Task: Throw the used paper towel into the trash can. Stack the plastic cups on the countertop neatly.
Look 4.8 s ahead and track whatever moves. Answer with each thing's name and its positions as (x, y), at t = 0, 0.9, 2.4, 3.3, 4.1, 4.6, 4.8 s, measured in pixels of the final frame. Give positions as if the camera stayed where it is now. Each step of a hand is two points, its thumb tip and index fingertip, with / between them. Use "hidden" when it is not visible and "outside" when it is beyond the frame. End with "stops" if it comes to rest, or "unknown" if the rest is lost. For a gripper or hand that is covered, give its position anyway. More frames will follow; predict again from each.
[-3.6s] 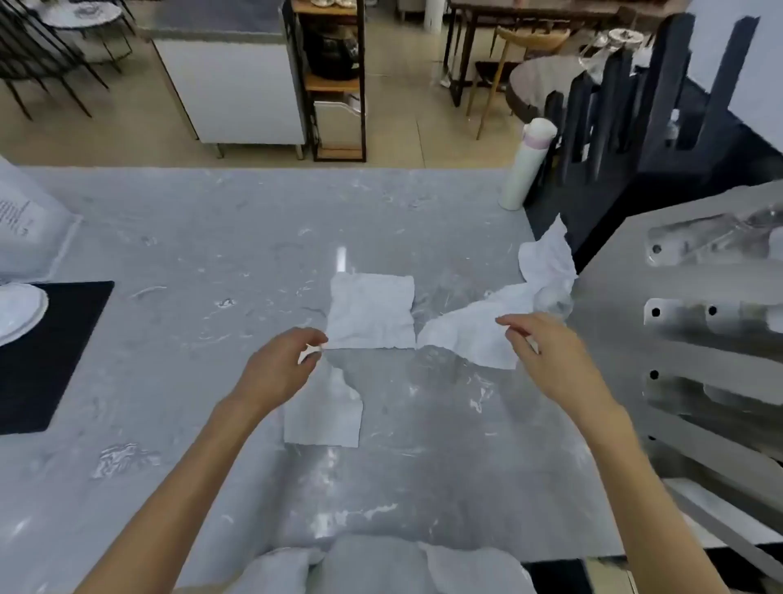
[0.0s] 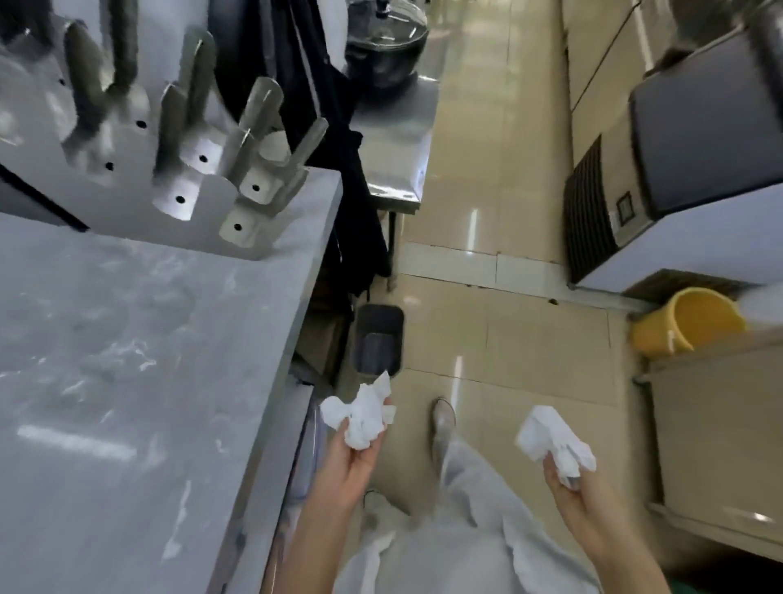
white paper towel: (360, 413) (382, 343) (373, 350) (373, 350) hidden hidden hidden
white paper towel: (554, 442) (407, 353) (381, 346) (381, 346) hidden hidden hidden
clear plastic cup: hidden hidden hidden (25, 402) outside (1, 406) (52, 408)
clear plastic cup: hidden hidden hidden (103, 369) (25, 344) (66, 371) (86, 390)
left hand: (364, 404)/(380, 397) (395, 323)/(387, 319) (378, 324)/(381, 341) (136, 556)/(155, 568) (34, 377)/outside (28, 394)/(58, 408) (131, 396)/(63, 404)
right hand: (560, 453)/(550, 433) (417, 343)/(415, 337) (502, 275)/(498, 293) (200, 470)/(225, 474) (10, 370)/outside (62, 384)/(16, 328) (98, 396)/(11, 359)

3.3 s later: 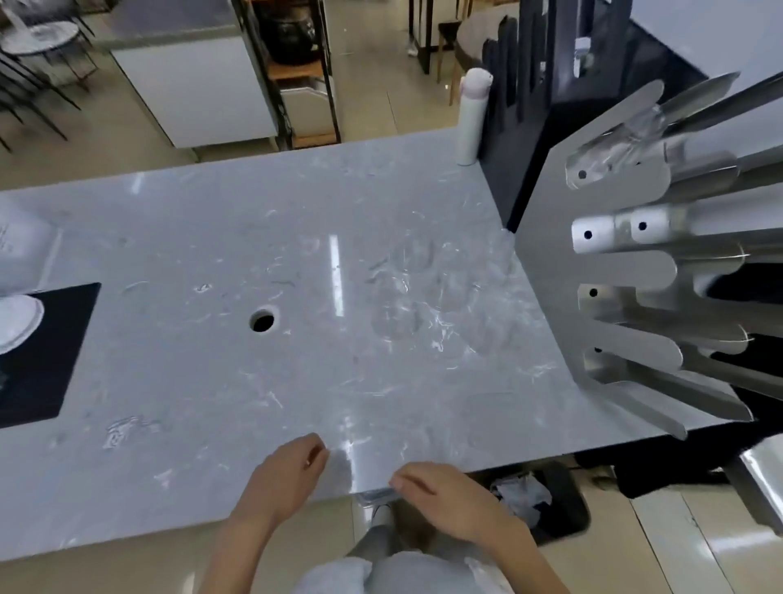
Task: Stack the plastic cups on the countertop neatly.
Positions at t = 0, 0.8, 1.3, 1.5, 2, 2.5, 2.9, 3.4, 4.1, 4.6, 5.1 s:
clear plastic cup: (398, 318) (394, 275) (400, 325) (408, 351) (386, 333) (415, 341) (407, 325) (409, 314) (360, 330) (398, 312) (377, 311)
clear plastic cup: (438, 349) (434, 292) (429, 331) (420, 348) (388, 337) (416, 346) (407, 331) (407, 321) (363, 334) (399, 317) (377, 317)
clear plastic cup: (489, 326) (489, 326) (489, 326) (489, 326) (509, 304) (467, 314) (416, 321) (404, 342) (370, 352) (400, 339) (378, 340)
clear plastic cup: (450, 290) (450, 290) (450, 290) (450, 290) (450, 290) (450, 290) (450, 290) (450, 290) (460, 275) (456, 261) (379, 320)
left hand: (321, 450)/(316, 469) (411, 305)/(372, 266) (410, 330)/(400, 337) (434, 392)/(403, 337) (405, 361)/(369, 322) (429, 371)/(394, 323) (425, 351)/(389, 306) (433, 336)/(387, 293) (395, 350)/(343, 321) (423, 339)/(380, 300) (407, 325)/(355, 297)
right hand: (397, 478)/(397, 497) (418, 302)/(396, 297) (424, 343)/(446, 286) (427, 373)/(428, 303) (481, 309)/(489, 276) (472, 314)/(475, 288) (429, 334)/(443, 272) (423, 311)/(425, 253) (447, 303)/(445, 287) (468, 229)/(483, 201) (386, 323)/(385, 258)

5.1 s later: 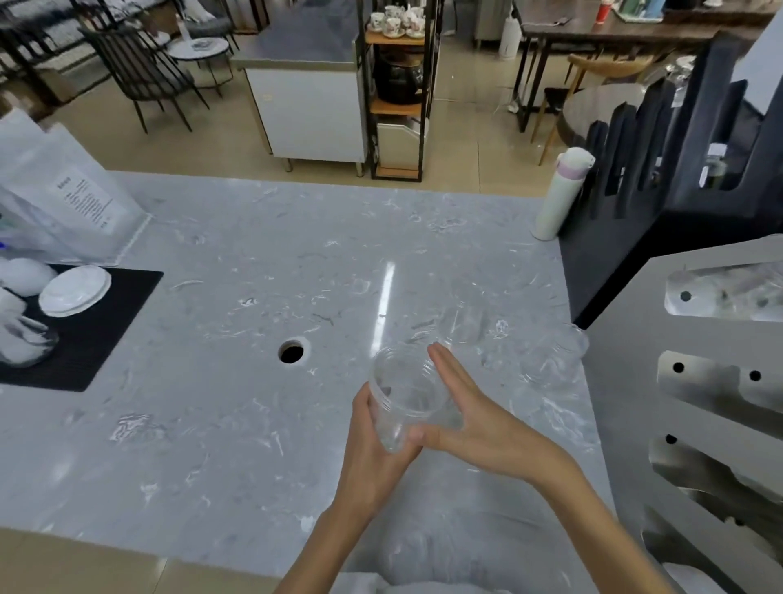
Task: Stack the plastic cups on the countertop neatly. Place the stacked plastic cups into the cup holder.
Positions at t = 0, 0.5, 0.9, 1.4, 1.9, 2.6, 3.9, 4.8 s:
clear plastic cup: (401, 407) (371, 407) (387, 407) (419, 436) (413, 421) (423, 426) (419, 403) outside
clear plastic cup: (403, 402) (372, 402) (388, 403) (420, 431) (414, 417) (425, 421) (415, 396) outside
clear plastic cup: (404, 397) (372, 397) (391, 396) (424, 425) (417, 412) (427, 416) (412, 391) outside
clear plastic cup: (407, 388) (373, 391) (391, 390) (425, 422) (418, 409) (428, 411) (408, 383) outside
clear plastic cup: (462, 321) (465, 319) (482, 346) (453, 416) (421, 404) (429, 407) (404, 377) outside
clear plastic cup: (554, 353) (554, 353) (554, 353) (554, 353) (547, 343) (537, 339) (400, 368) outside
left hand: (433, 425)/(384, 375) (399, 429)/(349, 382) (416, 431)/(373, 386) (441, 458)/(408, 393) (435, 453)/(388, 389) (442, 459)/(409, 400) (465, 432)/(428, 390) outside
right hand: (407, 430)/(427, 341) (453, 312)/(457, 288) (498, 368)/(484, 373) (426, 471)/(460, 377) (510, 347)/(540, 304) (542, 356)/(495, 357) (444, 460)/(453, 403) outside

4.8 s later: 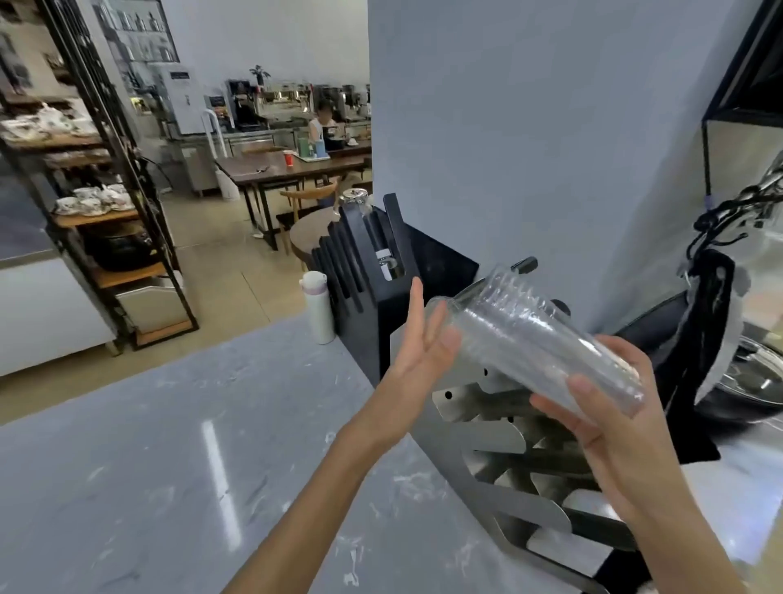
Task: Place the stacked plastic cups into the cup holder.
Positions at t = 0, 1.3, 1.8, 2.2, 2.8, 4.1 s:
clear plastic cup: (569, 365) (440, 339) (432, 338) (438, 337) stops
clear plastic cup: (558, 359) (443, 338) (435, 337) (441, 336) stops
clear plastic cup: (547, 353) (446, 336) (438, 335) (444, 335) stops
clear plastic cup: (536, 347) (449, 335) (441, 334) (447, 334) stops
clear plastic cup: (525, 340) (452, 334) (445, 333) (451, 332) stops
clear plastic cup: (511, 333) (455, 333) (448, 332) (454, 332) stops
left hand: (466, 335)/(427, 273) (425, 361)/(424, 309) (426, 358)/(422, 322) (422, 359)/(419, 321) (416, 356)/(417, 320) (422, 353)/(400, 320)
right hand: (572, 382)/(591, 338) (457, 354)/(452, 312) (437, 350)/(441, 305) (459, 346)/(454, 298) (451, 338)/(467, 305) (461, 337)/(473, 299)

